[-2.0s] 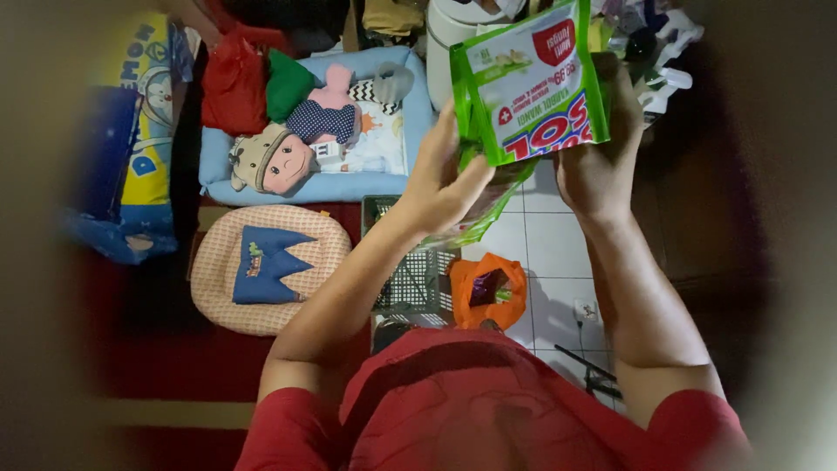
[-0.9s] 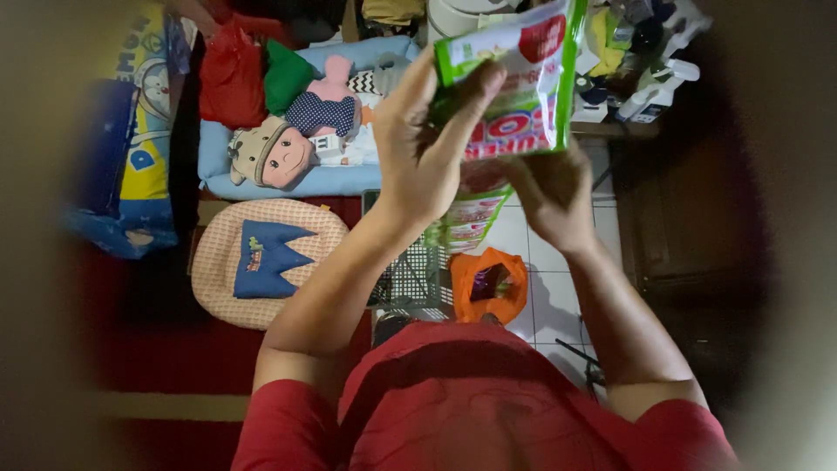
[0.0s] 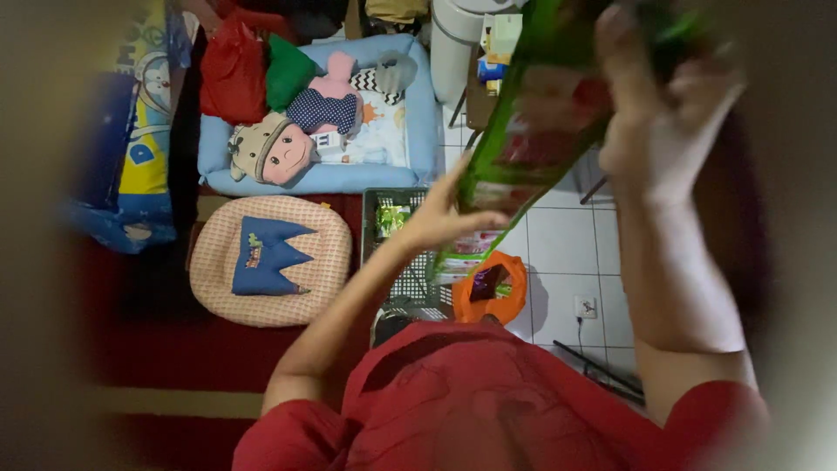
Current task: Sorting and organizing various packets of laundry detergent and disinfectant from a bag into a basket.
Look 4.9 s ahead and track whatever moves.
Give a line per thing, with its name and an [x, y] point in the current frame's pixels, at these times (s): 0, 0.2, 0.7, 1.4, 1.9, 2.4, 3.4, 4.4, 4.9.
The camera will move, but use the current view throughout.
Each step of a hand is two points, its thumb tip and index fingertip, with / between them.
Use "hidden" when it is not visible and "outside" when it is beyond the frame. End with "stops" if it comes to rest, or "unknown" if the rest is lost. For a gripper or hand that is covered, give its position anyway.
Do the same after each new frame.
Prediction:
green Super Sol sachet strip: [530, 137] [550, 135] [534, 151] [552, 177] [542, 176] [503, 183] [518, 182] [507, 178] [484, 145]
left hand: [502, 226]/[491, 153] [487, 240]/[487, 220] [448, 242]/[444, 231] [413, 242]/[425, 236] [442, 212]/[459, 195] [444, 167]/[481, 167] [490, 169]/[472, 148] [509, 167]/[512, 140] [464, 88]/[475, 83]
right hand: [624, 58]/[656, 71] [677, 54]/[700, 65] [742, 62]/[757, 69] [761, 81]/[772, 83] [618, 118]/[647, 98] [521, 180]/[519, 156] [535, 197]/[529, 186] [544, 177]/[526, 164] [481, 228]/[477, 205]

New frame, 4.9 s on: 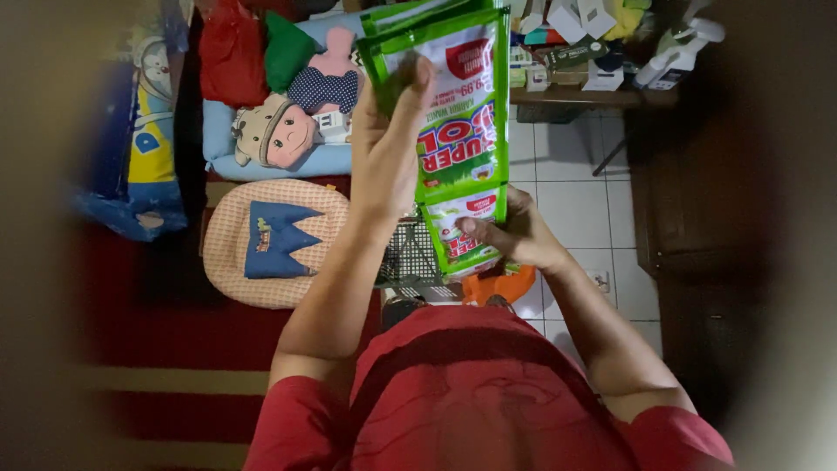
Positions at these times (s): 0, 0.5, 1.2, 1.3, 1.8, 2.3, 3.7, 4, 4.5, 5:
green Super Sol sachet strip: [454, 144] [437, 145] [511, 166] [516, 152] [502, 153] [470, 154] [455, 153] [464, 165] [446, 158] [493, 160]
left hand: [418, 93]/[432, 84] [374, 65]/[388, 39] [474, 212]/[514, 161] [454, 189]/[505, 144] [491, 194]/[472, 146] [458, 164]/[449, 146] [459, 191]/[443, 164] [471, 206]/[447, 185] [463, 197]/[427, 167] [433, 205]/[385, 158]
right hand: [464, 227]/[459, 201] [460, 224]/[455, 194] [538, 169]/[505, 153] [562, 158]/[521, 140] [549, 184]/[543, 111] [536, 137]/[473, 147] [508, 171]/[450, 178] [530, 157]/[467, 161] [539, 170]/[472, 167] [548, 161]/[520, 152]

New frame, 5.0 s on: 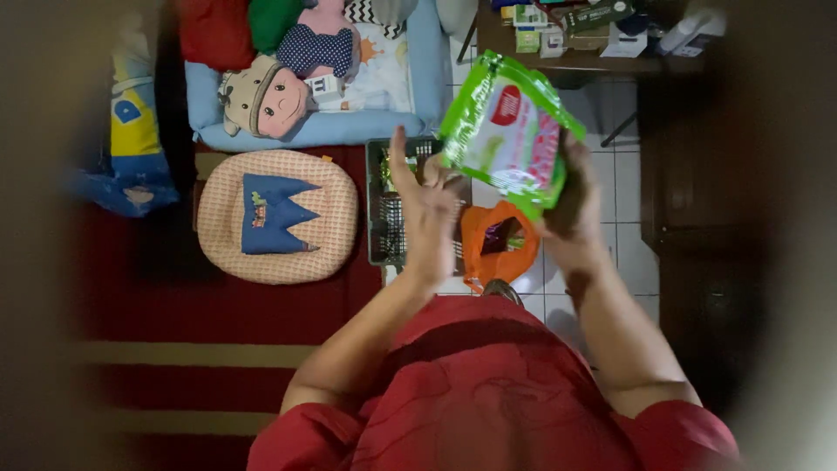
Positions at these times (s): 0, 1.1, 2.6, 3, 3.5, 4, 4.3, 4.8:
green Super Sol sachet strip: [513, 135] [491, 199] [489, 243] [487, 233] [474, 216] [466, 216] [465, 223] [460, 222]
left hand: [447, 190]/[395, 131] [466, 199]/[453, 168] [482, 237]/[455, 211] [480, 227]/[458, 211] [470, 213]/[450, 202] [462, 209]/[448, 205] [462, 218]/[449, 212] [457, 219]/[443, 215]
right hand: [575, 139]/[543, 126] [532, 169]/[513, 157] [500, 241]/[508, 226] [491, 239]/[491, 233] [481, 218]/[482, 219] [471, 226]/[476, 223] [470, 236]/[473, 231] [463, 232]/[463, 228]

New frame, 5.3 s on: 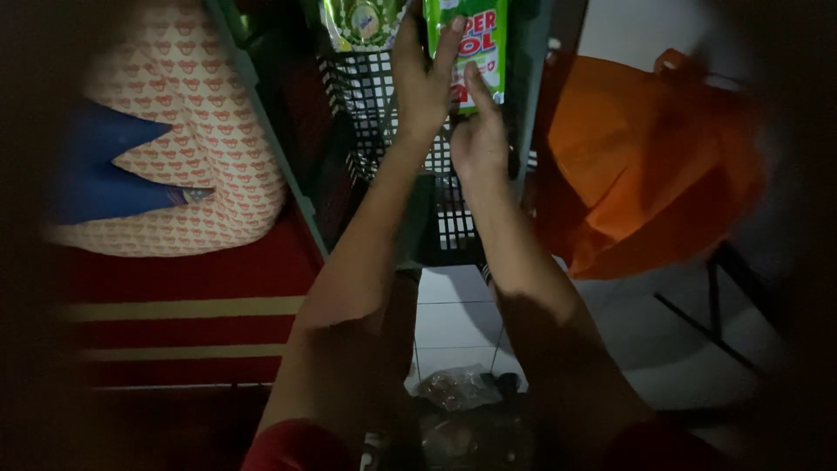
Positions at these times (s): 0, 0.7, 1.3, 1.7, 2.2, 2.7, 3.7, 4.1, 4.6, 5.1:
green Super Sol sachet strip: [471, 46] [479, 26] [485, 30] [482, 38] [481, 37] [468, 25] outside stops
left hand: [461, 24]/outside [459, 29]/outside [455, 42]/[452, 4] [459, 37]/[447, 1] [448, 38]/[439, 12] unknown
right hand: [476, 78]/[469, 62] [486, 38]/[470, 20] [481, 33]/[468, 11] [476, 50]/[456, 42] [474, 43]/[456, 31] [468, 39]/[456, 54] [448, 221]/[478, 163] [460, 272]/[500, 227] [534, 280]/[577, 248] [536, 218]/[574, 190]

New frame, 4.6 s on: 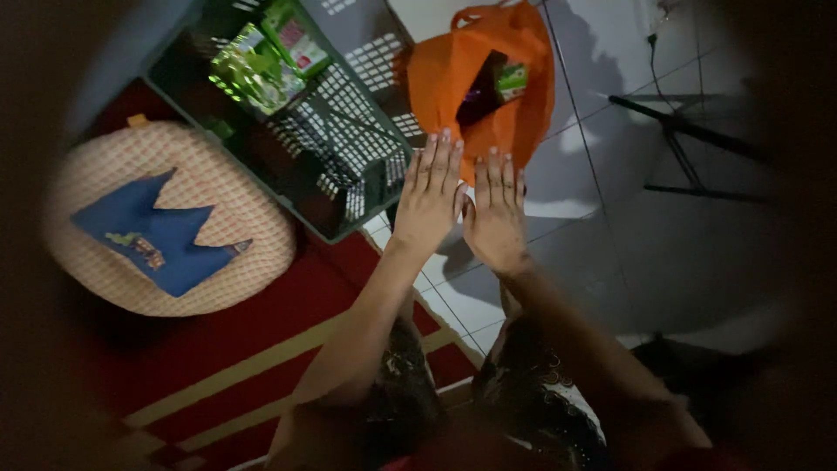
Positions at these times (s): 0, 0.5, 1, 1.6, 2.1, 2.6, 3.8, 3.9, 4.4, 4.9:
green Super Sol sachet strip: [511, 81] [511, 81] hidden hidden hidden [489, 107] [547, 266] [533, 292] outside hidden
left hand: [463, 183]/[455, 142] [483, 156]/[481, 120] [491, 151]/[490, 122] [477, 154]/[485, 115] [478, 156]/[483, 117] [490, 171]/[473, 136] [492, 290]/[488, 233] [482, 321]/[475, 264] outside unknown
right hand: [469, 200]/[483, 160] [473, 159]/[490, 123] [470, 140]/[476, 120] [489, 134]/[488, 130] [496, 114]/[485, 121] [502, 128]/[500, 128] [584, 310]/[589, 308] [578, 345]/[579, 339] outside unknown

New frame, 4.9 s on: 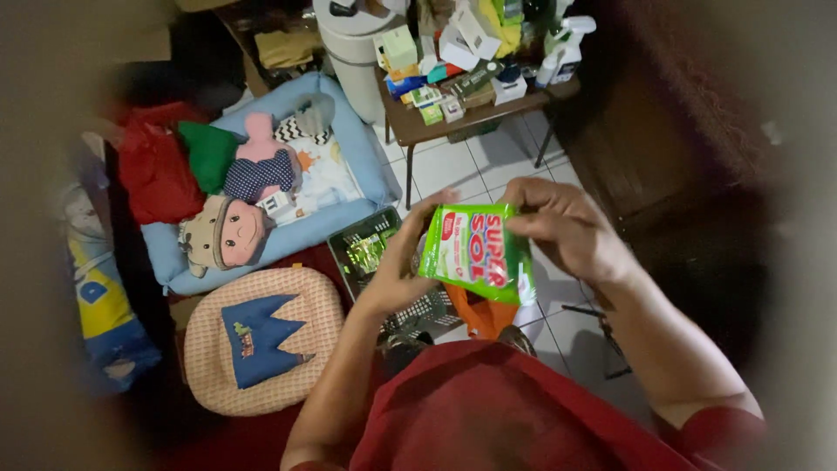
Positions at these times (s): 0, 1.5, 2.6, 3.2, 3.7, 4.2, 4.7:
green Super Sol sachet strip: [479, 254] [477, 220] [489, 209] [502, 221] [505, 197] [500, 186] [504, 198]
left hand: [446, 279]/[440, 198] [470, 179]/[467, 161] [472, 211]/[467, 192] [490, 192]/[470, 193] [463, 162]/[451, 171] [475, 137]/[462, 152] [487, 110]/[468, 118]
right hand: [515, 223]/[512, 233] [513, 229]/[510, 197] [505, 188]/[500, 162] [505, 211]/[504, 175] [479, 248]/[471, 227] [477, 241]/[468, 219] [513, 213]/[502, 172]

